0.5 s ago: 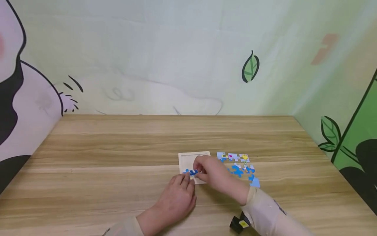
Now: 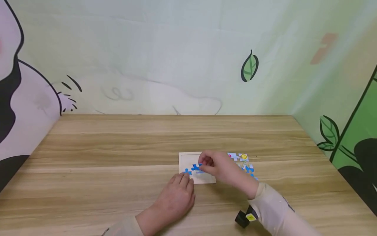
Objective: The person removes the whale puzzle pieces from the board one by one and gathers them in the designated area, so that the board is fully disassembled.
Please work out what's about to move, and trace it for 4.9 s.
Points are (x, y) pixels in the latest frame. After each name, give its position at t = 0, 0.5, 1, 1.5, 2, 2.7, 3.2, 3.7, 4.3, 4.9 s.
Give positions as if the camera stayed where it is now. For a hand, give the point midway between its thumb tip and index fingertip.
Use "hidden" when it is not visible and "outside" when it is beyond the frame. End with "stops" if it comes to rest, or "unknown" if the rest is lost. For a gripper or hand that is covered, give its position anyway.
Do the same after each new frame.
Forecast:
blue whale puzzle edge piece: (198, 168) (209, 165) (222, 165) (235, 174) (240, 183) stops
left hand: (191, 180) (191, 180) (191, 180) (191, 181) (191, 181) (191, 181) (191, 181) (191, 181) (187, 184) (184, 186)
right hand: (197, 163) (208, 158) (220, 158) (232, 167) (236, 172) (235, 172) (217, 167) (200, 166) (190, 165) (187, 170)

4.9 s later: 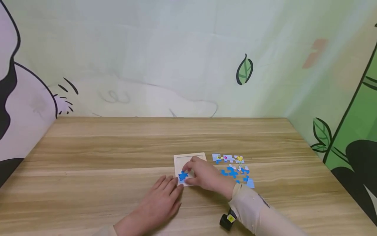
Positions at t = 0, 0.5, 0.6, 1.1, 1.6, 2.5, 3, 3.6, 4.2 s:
blue whale puzzle corner piece: (183, 177) (183, 176) (183, 176) (190, 170) (205, 171) (220, 182) (223, 184) stops
right hand: (183, 172) (183, 167) (183, 167) (189, 162) (203, 162) (216, 172) (219, 173) stops

